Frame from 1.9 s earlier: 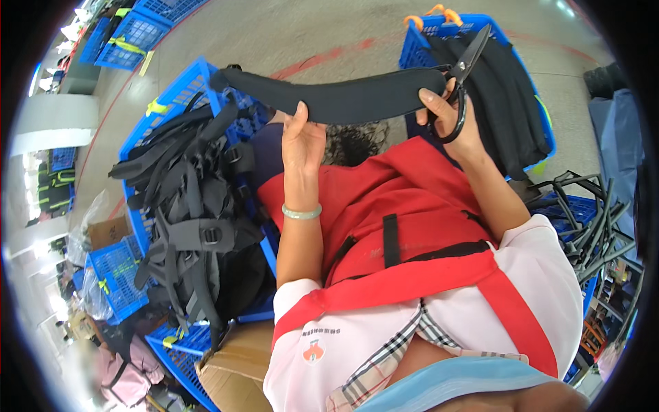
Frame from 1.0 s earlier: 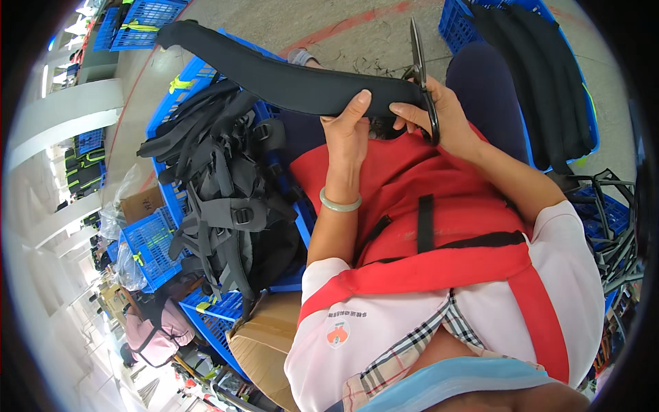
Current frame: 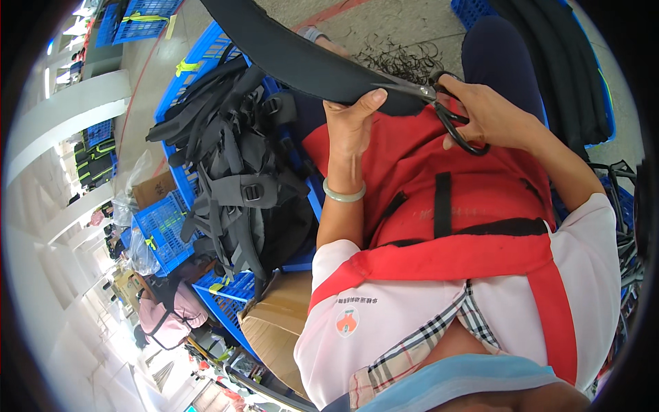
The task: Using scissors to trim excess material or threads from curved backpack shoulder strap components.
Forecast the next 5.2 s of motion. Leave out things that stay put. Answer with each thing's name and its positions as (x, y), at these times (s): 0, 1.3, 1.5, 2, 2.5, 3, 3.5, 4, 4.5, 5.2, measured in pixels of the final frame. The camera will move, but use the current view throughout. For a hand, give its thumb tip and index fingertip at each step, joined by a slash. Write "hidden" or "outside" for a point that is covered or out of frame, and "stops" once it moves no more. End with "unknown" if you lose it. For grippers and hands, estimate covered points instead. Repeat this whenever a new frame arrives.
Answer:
black-handled scissors: (429, 95) (408, 92) (409, 91) (400, 91) (410, 93) (407, 93) (407, 92) (405, 94) (408, 99) (396, 92)
curved black padded shoulder strap: (293, 62) (296, 67) (305, 70) (290, 70) (315, 74) (309, 74) (316, 76) (317, 78) (333, 95) (343, 99)
left hand: (384, 92)/(365, 74) (373, 98)/(358, 80) (349, 95)/(337, 70) (361, 95)/(349, 82) (355, 94)/(343, 68) (365, 99)/(354, 82) (355, 92)/(344, 73) (354, 96)/(345, 82) (336, 99)/(350, 79) (349, 99)/(345, 88)
right hand: (443, 145)/(447, 96) (423, 116)/(421, 93) (427, 115)/(424, 93) (424, 120)/(414, 90) (423, 120)/(422, 94) (421, 119)/(419, 95) (424, 122)/(420, 95) (429, 133)/(417, 91) (420, 121)/(425, 105) (414, 126)/(408, 89)

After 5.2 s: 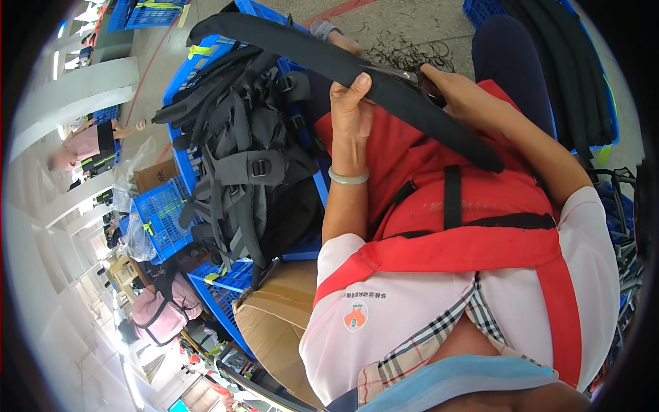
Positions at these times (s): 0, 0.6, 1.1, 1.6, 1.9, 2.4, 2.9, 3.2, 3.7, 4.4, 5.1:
black-handled scissors: (411, 77) (410, 78) (414, 76) (412, 75) (406, 73) (410, 76) (411, 78) (406, 72) (407, 74) (399, 69) (395, 77)
curved black padded shoulder strap: (360, 76) (375, 88) (377, 90) (386, 91) (385, 94) (395, 97) (394, 104) (399, 101) (403, 103) (404, 107) (393, 107)
left hand: (366, 76)/(362, 66) (373, 82)/(364, 72) (355, 71)/(348, 61) (375, 78)/(368, 71) (365, 80)/(356, 70) (371, 84)/(363, 73) (345, 77)/(339, 64) (368, 78)/(355, 71) (357, 76)/(348, 68) (353, 77)/(342, 68) (354, 78)/(342, 69)
right hand: (427, 111)/(422, 75) (429, 105)/(421, 72) (427, 99)/(425, 77) (432, 98)/(421, 75) (431, 106)/(419, 74) (434, 107)/(423, 77) (434, 101)/(423, 76) (434, 102)/(418, 70) (430, 99)/(423, 77) (437, 96)/(415, 64) (408, 116)/(423, 89)

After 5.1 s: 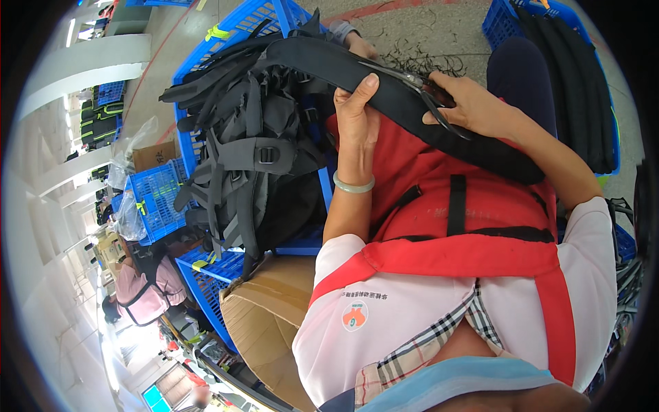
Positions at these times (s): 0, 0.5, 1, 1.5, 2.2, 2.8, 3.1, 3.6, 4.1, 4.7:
black-handled scissors: (415, 82) (418, 74) (413, 78) (412, 78) (396, 72) (396, 76) (395, 74) (384, 68) (390, 62) (414, 53)
curved black padded shoulder strap: (410, 111) (411, 115) (416, 116) (418, 116) (417, 122) (419, 122) (420, 122) (420, 125) (428, 123) (436, 116)
left hand: (375, 78)/(365, 68) (367, 81)/(361, 69) (369, 85)/(365, 74) (375, 85)/(369, 73) (356, 79)/(347, 68) (357, 79)/(349, 68) (330, 71)/(324, 59) (336, 70)/(332, 60) (345, 59)/(345, 50) (352, 44)/(358, 38)
right hand: (423, 121)/(439, 98) (449, 116)/(428, 78) (444, 106)/(420, 69) (441, 105)/(427, 78) (426, 102)/(411, 65) (416, 96)/(414, 78) (416, 97)/(411, 76) (408, 90)/(402, 70) (405, 79)/(405, 69) (410, 70)/(415, 49)

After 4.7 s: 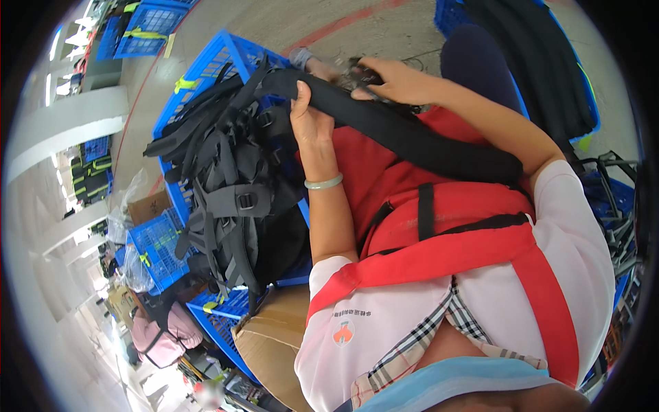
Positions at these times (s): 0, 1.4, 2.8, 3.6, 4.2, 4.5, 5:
black-handled scissors: (358, 75) (418, 20) (522, 75) (428, 18) (414, 27) (418, 23) (372, 86)
curved black padded shoulder strap: (393, 131) (411, 67) (523, 42) hidden hidden hidden hidden
curved black padded shoulder strap with buckle: (223, 202) (223, 202) (223, 202) (223, 202) (218, 201) (214, 197) (259, 119)
left hand: (298, 83)/(305, 74) (318, 69)/(331, 59) (384, 84)/(386, 78) (340, 130)/(337, 124) (234, 196)/(227, 194) (246, 208)/(228, 185) (323, 126)/(310, 102)
right hand: (356, 94)/(359, 70) (391, 13)/(403, 19) (528, 85)/(535, 78) (444, 23)/(440, 10) (432, 31)/(425, 17) (424, 41)/(424, 34) (364, 123)/(376, 111)

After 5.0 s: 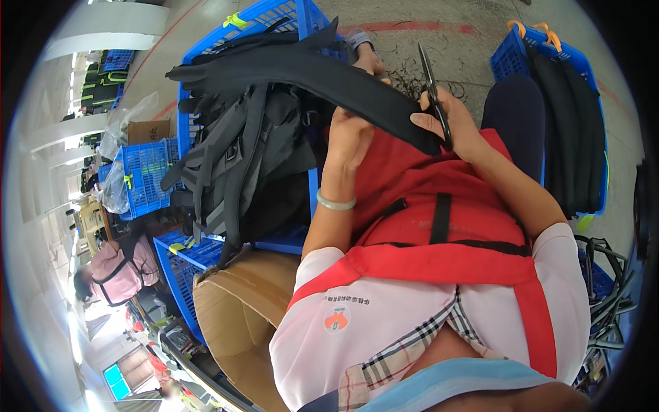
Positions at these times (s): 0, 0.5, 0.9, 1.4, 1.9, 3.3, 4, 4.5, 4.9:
black-handled scissors: (432, 91) (423, 80) (414, 80) (433, 118) (425, 126) (423, 126) (422, 129) stops
curved black padded shoulder strap with buckle: (314, 74) (323, 74) (307, 71) (308, 82) (312, 80) (318, 81) (331, 84) (322, 79) (333, 82)
left hand: (374, 105)/(370, 80) (378, 110)/(373, 97) (385, 106)/(376, 93) (377, 115)/(368, 104) (386, 122)/(377, 116) (394, 130)/(388, 120) (387, 127)/(382, 117) (388, 130)/(383, 119) (385, 124)/(383, 117)
right hand: (413, 119)/(425, 114) (405, 106)/(415, 106) (398, 106)/(407, 98) (439, 159)/(443, 120) (434, 169)/(435, 126) (423, 167)/(429, 124) (426, 170)/(433, 132) (421, 171)/(427, 132) (422, 163)/(430, 143)

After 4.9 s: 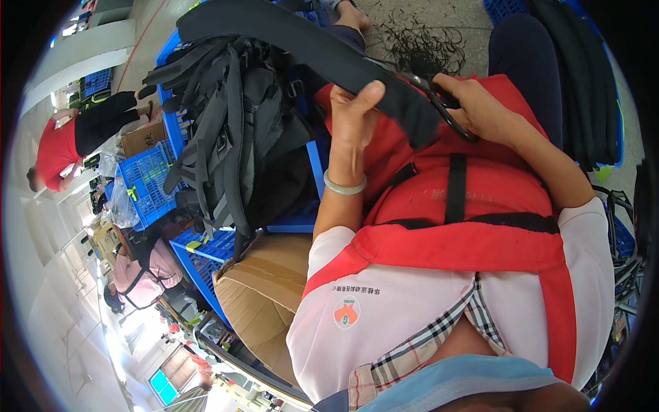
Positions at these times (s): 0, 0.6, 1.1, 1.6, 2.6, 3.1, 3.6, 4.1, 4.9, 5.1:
black-handled scissors: (422, 84) (418, 77) (415, 69) (410, 72) (407, 58) (403, 57) (404, 51) (407, 58) (414, 58) (407, 54)
curved black padded shoulder strap with buckle: (309, 43) (313, 46) (329, 48) (331, 55) (341, 58) (337, 53) (338, 54) (347, 52) (345, 51) (338, 46)
left hand: (379, 80)/(375, 72) (382, 84)/(374, 73) (371, 69)/(363, 57) (362, 73)/(360, 60) (331, 51)/(330, 41) (361, 56)/(350, 47) (332, 47)/(320, 35) (352, 47)/(344, 39) (357, 53)/(346, 38) (351, 47)/(335, 35)
right hand: (429, 119)/(436, 95) (431, 110)/(426, 77) (449, 107)/(429, 67) (432, 103)/(424, 76) (434, 87)/(425, 65) (431, 89)/(415, 58) (433, 80)/(422, 56) (416, 122)/(419, 58) (417, 98)/(429, 75) (410, 96)/(424, 67)

